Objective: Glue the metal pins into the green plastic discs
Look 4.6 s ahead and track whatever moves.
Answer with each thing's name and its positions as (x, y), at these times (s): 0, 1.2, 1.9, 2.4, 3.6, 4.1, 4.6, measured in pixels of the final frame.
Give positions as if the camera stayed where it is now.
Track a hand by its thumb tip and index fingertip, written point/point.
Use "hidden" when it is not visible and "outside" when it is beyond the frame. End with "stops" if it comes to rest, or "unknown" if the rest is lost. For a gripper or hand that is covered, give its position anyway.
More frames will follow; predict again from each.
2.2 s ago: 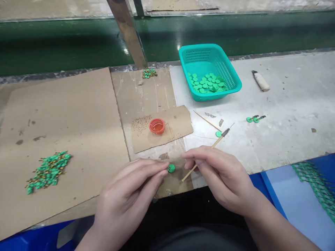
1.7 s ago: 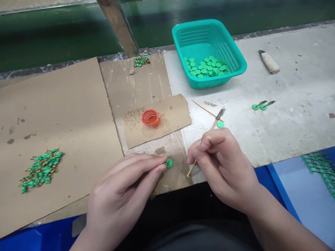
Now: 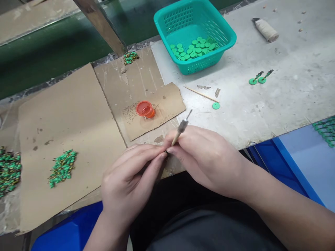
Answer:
wooden-handled needle tool: (179, 132) (184, 123) (156, 128) (211, 109) (244, 146) (312, 153) (323, 157)
green plastic disc: hidden (169, 151) (166, 154) (164, 156) (188, 138) (244, 78) (244, 85)
metal pin with green head: hidden hidden hidden (157, 154) (184, 133) (221, 102) (249, 78)
left hand: (160, 155)/(169, 152) (161, 156)/(168, 153) (160, 153)/(168, 153) (152, 149)/(153, 154) (186, 129)/(185, 134) (254, 67)/(239, 70) (302, 74)/(262, 94)
right hand: (172, 149)/(163, 156) (173, 142)/(172, 152) (168, 140)/(167, 155) (189, 127)/(190, 129) (228, 154)/(222, 157) (299, 158)/(285, 161) outside/(281, 171)

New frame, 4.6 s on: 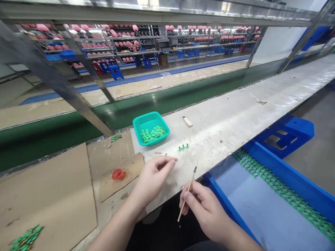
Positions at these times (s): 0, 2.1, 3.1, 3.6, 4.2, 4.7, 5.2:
wooden-handled needle tool: (187, 192) (130, 237) outside outside outside outside outside
thin wooden skewer: hidden (155, 159) (154, 179) (153, 179) (155, 178) stops
left hand: (178, 159)/(178, 162) (125, 234)/(136, 245) outside (119, 239)/outside (117, 245)/outside (118, 245)/outside outside
right hand: (183, 190)/(182, 205) (161, 160)/(162, 163) (160, 180)/(161, 184) stops

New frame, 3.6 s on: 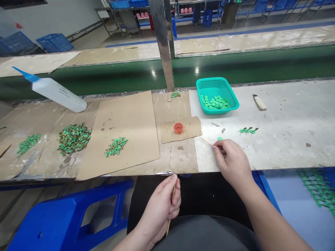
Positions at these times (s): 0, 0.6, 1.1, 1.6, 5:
wooden-handled needle tool: (171, 206) (170, 207) (170, 207) (164, 210) (229, 141)
thin wooden skewer: (207, 142) (208, 142) (208, 142) (209, 143) (224, 120)
left hand: (179, 172)/(178, 187) (178, 175)/(176, 188) (180, 176)/(171, 189) (174, 179)/(164, 193) unknown
right hand: (216, 147)/(215, 150) (216, 147)/(215, 150) (217, 147)/(215, 150) (216, 147)/(215, 151) (220, 138)/(219, 138)

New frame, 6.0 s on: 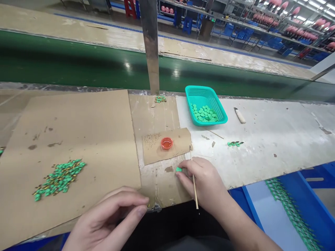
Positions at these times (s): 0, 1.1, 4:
wooden-handled needle tool: (194, 177) (218, 165) (215, 165)
left hand: (140, 204)/(139, 209) (171, 195)/(178, 196) unknown
right hand: (181, 171)/(179, 172) (202, 150)/(197, 149) (200, 157)/(189, 155)

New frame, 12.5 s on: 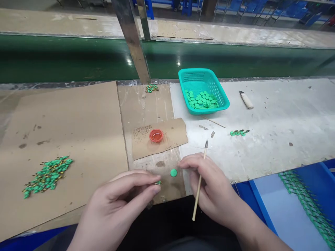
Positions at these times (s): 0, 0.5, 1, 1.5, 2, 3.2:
wooden-handled needle tool: (200, 179) (191, 177) (208, 183) (219, 167) (221, 157) (225, 156)
metal pin with green head: (158, 183) (164, 175) (167, 172) (171, 171) (171, 173) (176, 173)
left hand: (159, 185)/(158, 185) (162, 175)/(167, 176) (167, 172)/(165, 173) (169, 169)/(167, 172) (168, 173)/(169, 174) (171, 176)/(176, 175)
right hand: (190, 173)/(179, 170) (181, 175)/(176, 175) (200, 177)/(185, 160) (212, 173)/(196, 155) (205, 166)/(199, 143) (206, 164)/(204, 173)

